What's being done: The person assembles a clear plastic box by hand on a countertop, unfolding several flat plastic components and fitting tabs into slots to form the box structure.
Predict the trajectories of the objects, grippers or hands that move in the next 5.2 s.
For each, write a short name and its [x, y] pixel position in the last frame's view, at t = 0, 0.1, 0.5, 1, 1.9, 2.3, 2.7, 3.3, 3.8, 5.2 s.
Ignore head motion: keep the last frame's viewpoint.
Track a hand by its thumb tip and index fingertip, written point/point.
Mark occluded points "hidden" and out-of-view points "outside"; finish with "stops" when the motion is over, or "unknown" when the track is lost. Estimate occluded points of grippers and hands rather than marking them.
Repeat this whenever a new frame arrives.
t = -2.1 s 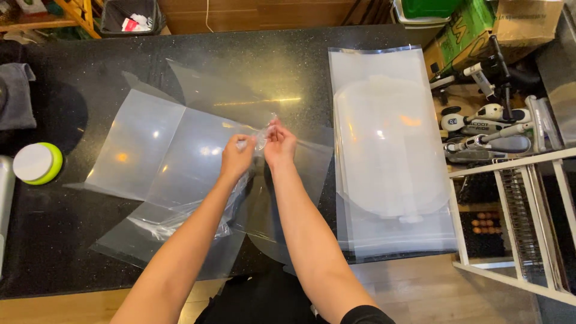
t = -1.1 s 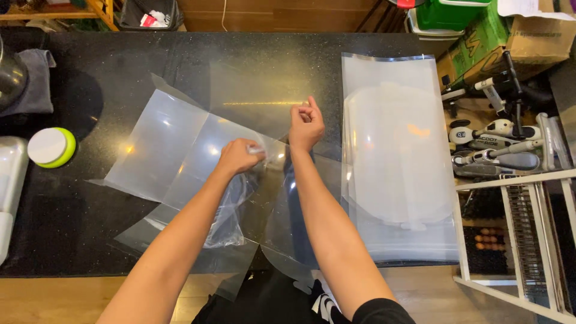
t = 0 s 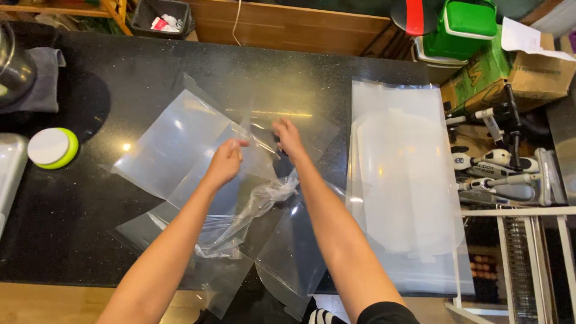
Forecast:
clear plastic box sheet: [234, 184] [231, 184] [225, 196] [231, 199] [230, 204] [229, 209] [225, 209] [232, 205] [228, 205] [222, 198]
thin protective plastic film: [243, 212] [237, 207] [213, 202] [187, 212] [181, 221] [174, 223] [174, 221] [183, 221] [183, 222] [154, 230]
left hand: [238, 145]/[247, 146] [224, 141]/[233, 144] [183, 135]/[191, 140] [174, 161]/[171, 151] [163, 181]/[157, 173] [143, 176]/[138, 172] [145, 178]/[139, 174] [169, 182]/[167, 171] [167, 177]/[159, 170] [129, 174]/[139, 170]
right hand: [276, 124]/[280, 117] [263, 138]/[264, 122] [252, 146]/[254, 130] [228, 131]/[254, 126] [208, 106]/[204, 101] [218, 114]/[214, 108] [221, 112]/[215, 113] [215, 103]/[218, 97] [188, 112]/[187, 105] [159, 201]/[157, 193]

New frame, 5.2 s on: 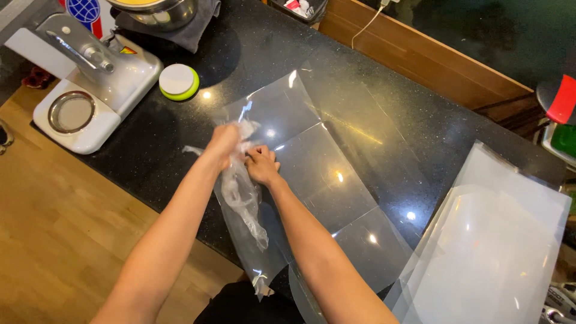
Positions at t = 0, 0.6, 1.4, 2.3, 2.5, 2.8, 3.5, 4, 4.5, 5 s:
clear plastic box sheet: [306, 184] [299, 187] [290, 183] [298, 183] [301, 185] [306, 184] [322, 206] stops
thin protective plastic film: [239, 184] [205, 197] [220, 201] [219, 203] [226, 202] [221, 186] [204, 147] [303, 153] [311, 185] [348, 221]
left hand: [243, 128]/[250, 128] [191, 161]/[187, 153] [230, 164]/[225, 157] [228, 164]/[222, 159] [224, 164]/[220, 160] [187, 148]/[198, 151] [187, 145]/[185, 132] [291, 181]/[293, 163] [300, 163]/[316, 163] [359, 207]/[352, 228]
right hand: [245, 160]/[245, 152] [225, 160]/[239, 140] [213, 132]/[208, 133] [206, 126]/[205, 129] [220, 133]/[221, 135] [239, 161]/[240, 162] [216, 164]/[211, 152] [322, 147]/[317, 138] [310, 189]/[303, 171] [375, 202]/[336, 186]

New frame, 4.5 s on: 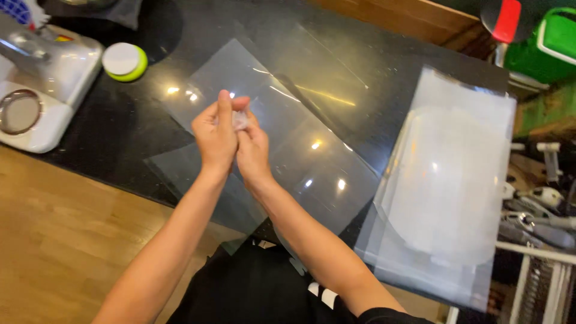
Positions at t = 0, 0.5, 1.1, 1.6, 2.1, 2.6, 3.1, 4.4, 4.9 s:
clear plastic box sheet: [275, 144] [275, 144] [275, 144] [255, 153] [264, 158] [257, 149] [245, 154] [257, 144] [257, 141]
thin protective plastic film: [239, 120] [278, 146] [231, 164] [206, 155] [182, 147] [160, 139] [132, 140] [199, 162] [186, 144]
left hand: [217, 93]/[240, 96] [281, 126]/[282, 151] [213, 159]/[237, 145] [39, 156]/[82, 177] [180, 143]/[184, 137] [178, 127]/[185, 132] [149, 128]/[155, 123] [185, 136]/[191, 138] [196, 127]/[194, 147]
right hand: [241, 125]/[231, 109] [300, 122]/[262, 114] [251, 145]/[237, 123] [135, 188]/[148, 161] [191, 152]/[192, 152] [180, 145]/[182, 142] [150, 135]/[148, 133] [189, 129]/[189, 124] [223, 72]/[219, 69]

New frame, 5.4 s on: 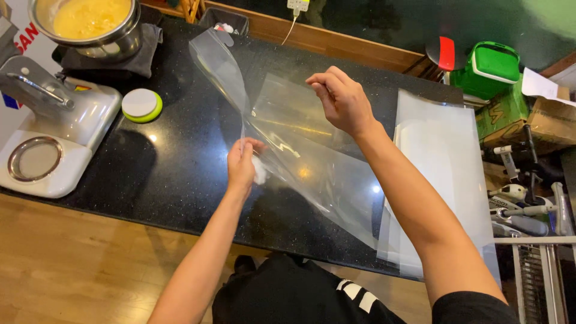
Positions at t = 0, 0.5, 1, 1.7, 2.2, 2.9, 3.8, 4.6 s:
clear plastic box sheet: [292, 148] [319, 130] [339, 131] [341, 133] [339, 128] [324, 124] [342, 95] [304, 119]
thin protective plastic film: [257, 169] hidden hidden [296, 79] [313, 80] [300, 100] [240, 71] [267, 62]
left hand: [253, 142]/[261, 142] [296, 101]/[306, 116] [325, 79]/[315, 70] [288, 71]/[299, 66] [309, 18]/[316, 4] [274, 35]/[284, 39] [172, 52]/[185, 37] [210, 22]/[209, 39]
right hand: [314, 87]/[311, 82] [310, 93]/[327, 52] [325, 83]/[324, 65] [374, 58]/[375, 52] [370, 39]/[387, 44] [379, 25]/[380, 52] [477, 53]/[451, 71] [389, 121]/[407, 121]

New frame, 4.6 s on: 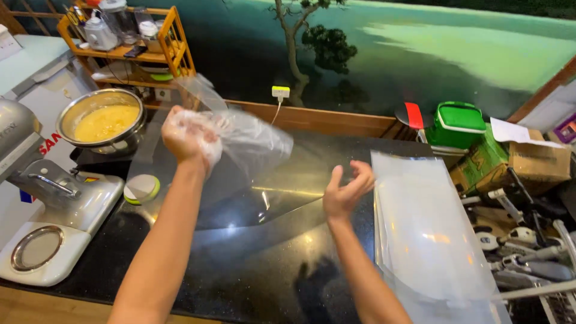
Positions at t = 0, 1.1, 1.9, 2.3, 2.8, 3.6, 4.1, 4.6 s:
clear plastic box sheet: [265, 176] [242, 183] [264, 167] [278, 176] [287, 174] [272, 200] [274, 198] [276, 193]
thin protective plastic film: [229, 135] [210, 161] [164, 172] [190, 189] [205, 169] [225, 199] [222, 197] [216, 200]
left hand: [182, 112]/[181, 124] [196, 194]/[184, 175] [96, 168]/[113, 164] [158, 208]/[167, 210] [171, 162]/[183, 171] [224, 189]/[229, 184] [208, 177]/[218, 174] [211, 182]/[215, 178]
right hand: [340, 169]/[355, 167] [287, 124]/[303, 102] [335, 119]/[347, 106] [364, 111]/[374, 101] [359, 120]/[387, 108] [241, 195]/[249, 165] [250, 178]/[257, 162] [260, 162]/[270, 159]

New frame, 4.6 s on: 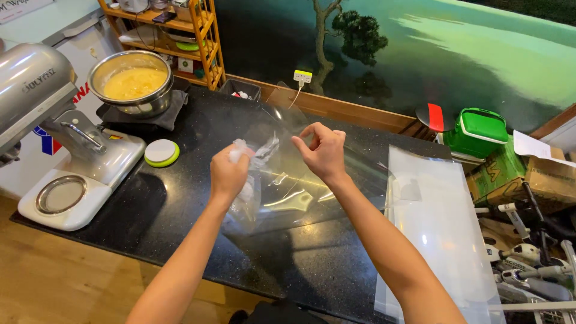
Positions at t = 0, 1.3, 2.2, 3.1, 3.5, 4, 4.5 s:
clear plastic box sheet: [306, 171] [307, 144] [305, 155] [312, 151] stops
thin protective plastic film: [248, 171] [173, 213] [129, 171] [285, 121] [285, 130] [277, 119] [286, 132]
left hand: [246, 153]/[248, 150] [154, 215]/[142, 216] [59, 163]/[75, 159] [286, 127]/[271, 90] [280, 130]/[278, 93] [282, 120]/[271, 108] [280, 133]/[275, 99]
right hand: [294, 141]/[304, 139] [334, 96]/[342, 86] [267, 187]/[259, 165] [282, 130]/[294, 109] [294, 123]/[297, 109] [294, 110]/[269, 101] [298, 104]/[289, 125]

